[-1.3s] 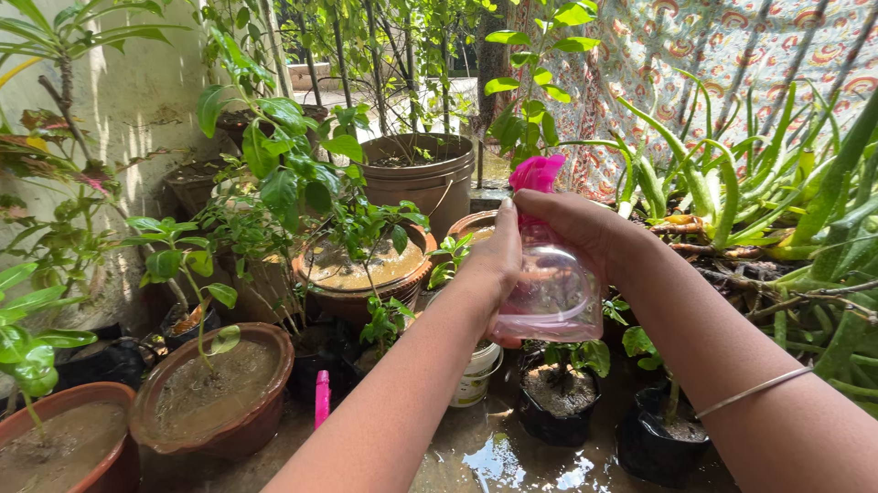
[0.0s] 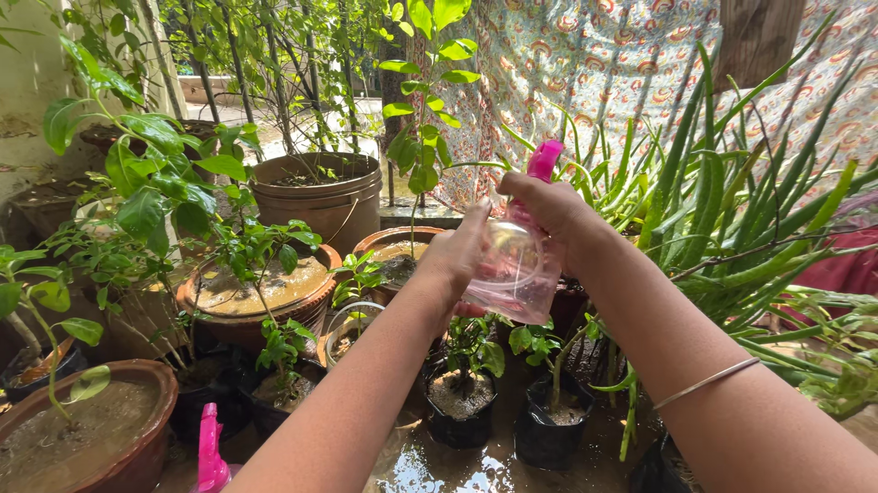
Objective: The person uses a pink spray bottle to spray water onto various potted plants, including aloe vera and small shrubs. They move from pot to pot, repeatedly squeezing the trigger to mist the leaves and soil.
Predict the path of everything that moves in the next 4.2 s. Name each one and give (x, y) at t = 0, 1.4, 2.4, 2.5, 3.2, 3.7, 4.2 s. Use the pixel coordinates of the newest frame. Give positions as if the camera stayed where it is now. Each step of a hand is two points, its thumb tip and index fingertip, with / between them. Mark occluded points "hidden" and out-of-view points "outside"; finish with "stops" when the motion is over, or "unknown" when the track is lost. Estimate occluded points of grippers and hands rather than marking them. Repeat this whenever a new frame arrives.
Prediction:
clear pink spray bottle with pink trigger: (519, 249) (474, 276) (346, 318) (325, 322) (158, 422) outside outside
left hand: (484, 203)/(495, 245) (453, 235)/(443, 272) (317, 288)/(311, 318) (299, 284)/(306, 314) (175, 383)/(196, 372) (51, 450)/(82, 460) outside
right hand: (503, 187)/(513, 201) (452, 214)/(457, 224) (318, 256)/(328, 263) (293, 259)/(306, 262) (137, 319)/(156, 318) outside/(74, 436) outside

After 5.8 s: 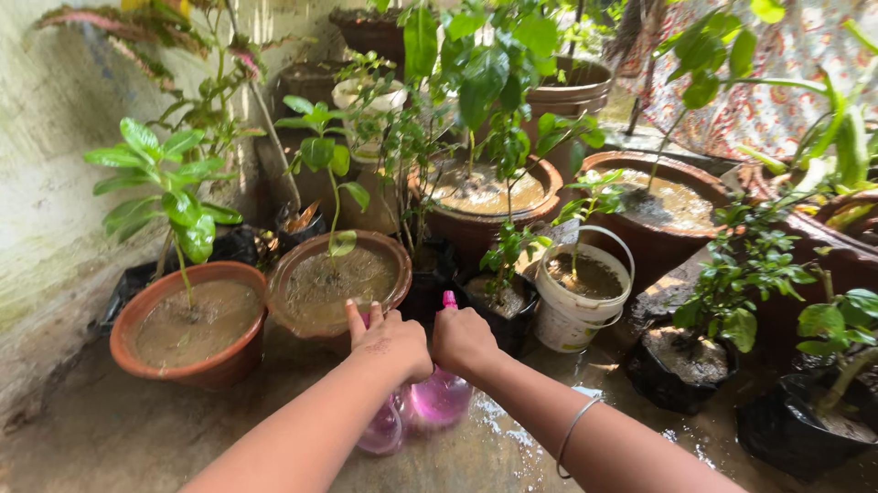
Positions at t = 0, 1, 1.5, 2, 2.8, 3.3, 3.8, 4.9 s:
clear pink spray bottle with pink trigger: (442, 379) (602, 99) (790, 119) (720, 187) (661, 199) (703, 179) (711, 223) (671, 255)
left hand: (413, 368)/(406, 341) (619, 59)/(572, 106) (872, 34)/(755, 111) (724, 116)/(744, 159) (693, 144)/(643, 172) (741, 125)/(620, 154) (749, 161)/(632, 189) (697, 216)/(607, 229)
right hand: (439, 340)/(446, 339) outside outside/(801, 14) (735, 75)/(743, 108) (648, 95)/(629, 109) (680, 61)/(642, 55) (666, 116)/(633, 124) (646, 171)/(619, 164)

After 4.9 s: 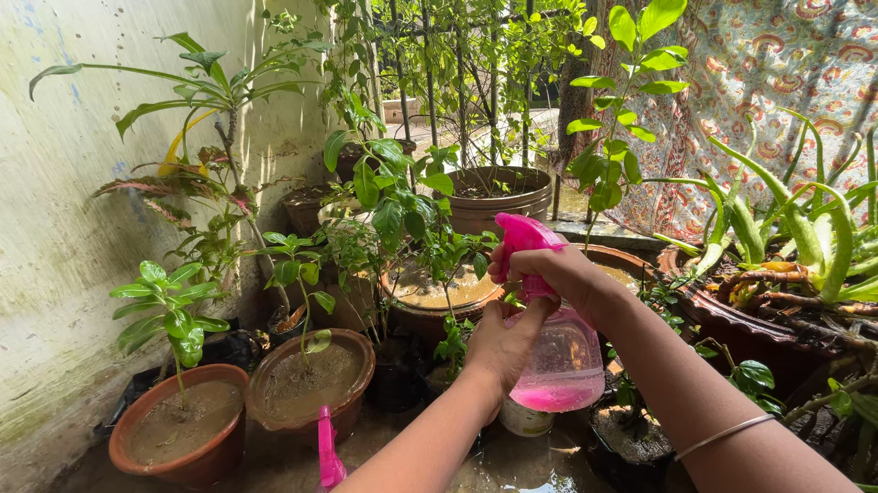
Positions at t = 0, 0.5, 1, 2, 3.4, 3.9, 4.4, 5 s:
clear pink spray bottle with pink trigger: (551, 331) (540, 310) (611, 280) (663, 300) (649, 361) (734, 364) (807, 366) (837, 319)
left hand: (551, 301)/(515, 311) (543, 280)/(508, 296) (625, 259)/(588, 256) (629, 259)/(643, 272) (633, 316)/(626, 350) (712, 312)/(696, 352) (787, 316)/(761, 356) (840, 272)/(805, 292)
right hand: (514, 269)/(499, 263) (513, 234)/(513, 245) (602, 194)/(610, 202) (643, 229)/(695, 221) (626, 300)/(637, 305) (703, 293)/(717, 297) (775, 285)/(791, 287) (824, 237)/(843, 237)

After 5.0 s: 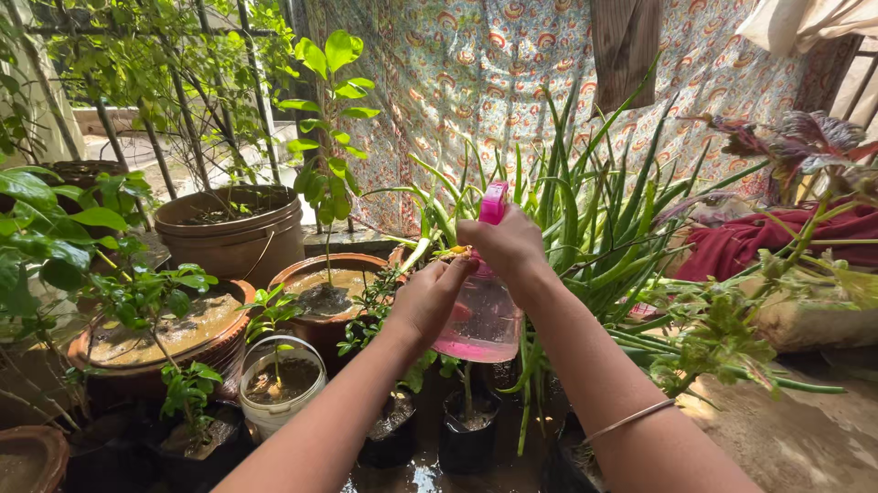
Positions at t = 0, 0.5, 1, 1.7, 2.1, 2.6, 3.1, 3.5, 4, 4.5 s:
clear pink spray bottle with pink trigger: (481, 290) (569, 242) (637, 222) (654, 242) (684, 247) (723, 250) (746, 253) (817, 216) outside outside
left hand: (471, 258)/(469, 274) (560, 207)/(565, 220) (595, 165)/(589, 206) (604, 185)/(599, 230) (642, 191)/(619, 234) (684, 185)/(653, 235) (704, 189)/(678, 243) (775, 151)/(734, 207) outside/(855, 186) outside/(817, 209)
right hand: (465, 234)/(479, 231) (555, 169)/(563, 172) (613, 153)/(621, 156) (623, 186)/(630, 190) (655, 181)/(654, 189) (692, 181)/(687, 192) (710, 179)/(704, 186) (788, 134)/(778, 142) outside (875, 161)/(863, 170)

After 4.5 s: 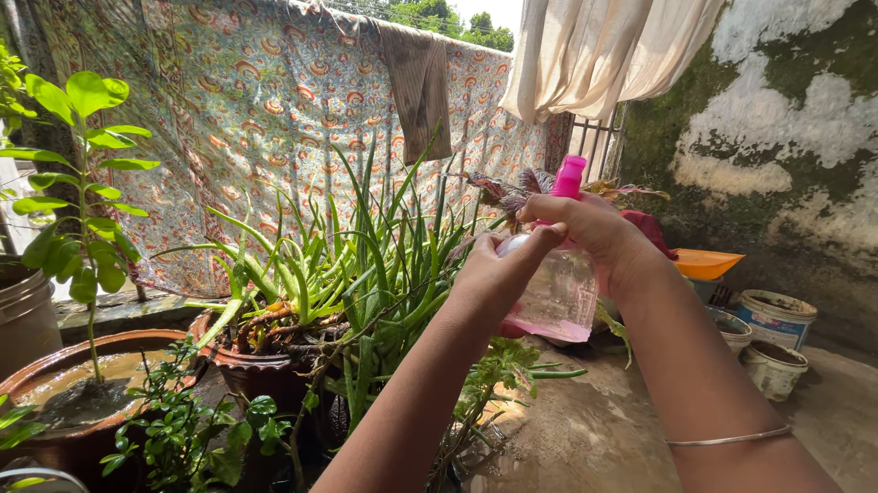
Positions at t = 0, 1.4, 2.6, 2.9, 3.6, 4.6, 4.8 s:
clear pink spray bottle with pink trigger: (557, 267) (454, 285) (388, 289) (360, 263) (304, 235) (283, 253) (276, 270)
left hand: (559, 234)/(511, 246) (448, 250)/(422, 268) (382, 251)/(354, 270) (340, 225)/(317, 241) (239, 205)/(265, 225) (213, 232)/(251, 241) (211, 248)/(241, 268)
right hand: (528, 214)/(529, 218) (433, 236)/(437, 238) (365, 238)/(371, 244) (337, 210)/(341, 217) (279, 187)/(286, 196) (247, 205)/(265, 206) (246, 218)/(262, 220)

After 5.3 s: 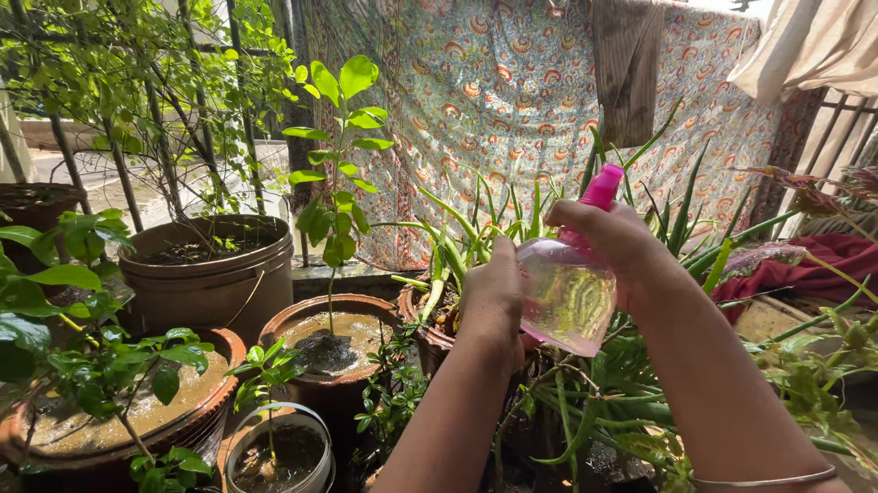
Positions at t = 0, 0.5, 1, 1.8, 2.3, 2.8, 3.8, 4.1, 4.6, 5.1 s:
clear pink spray bottle with pink trigger: (571, 277) (635, 280) (698, 282) (768, 304) (673, 290) (618, 281) (694, 267) (691, 251) (621, 249) (582, 254)
left hand: (502, 237)/(531, 269) (572, 246)/(584, 280) (649, 240)/(647, 274) (745, 263)/(709, 300) (659, 245)/(625, 282) (598, 231)/(585, 250) (680, 215)/(677, 233) (678, 205)/(678, 224) (598, 208)/(599, 232) (550, 209)/(564, 234)
right hand: (553, 214)/(556, 224) (610, 222)/(611, 232) (671, 224)/(666, 231) (728, 245)/(723, 248) (649, 227)/(647, 226) (607, 213)/(610, 209) (679, 198)/(665, 210) (679, 187)/(666, 194) (606, 190)/(600, 197) (563, 198)/(559, 207)

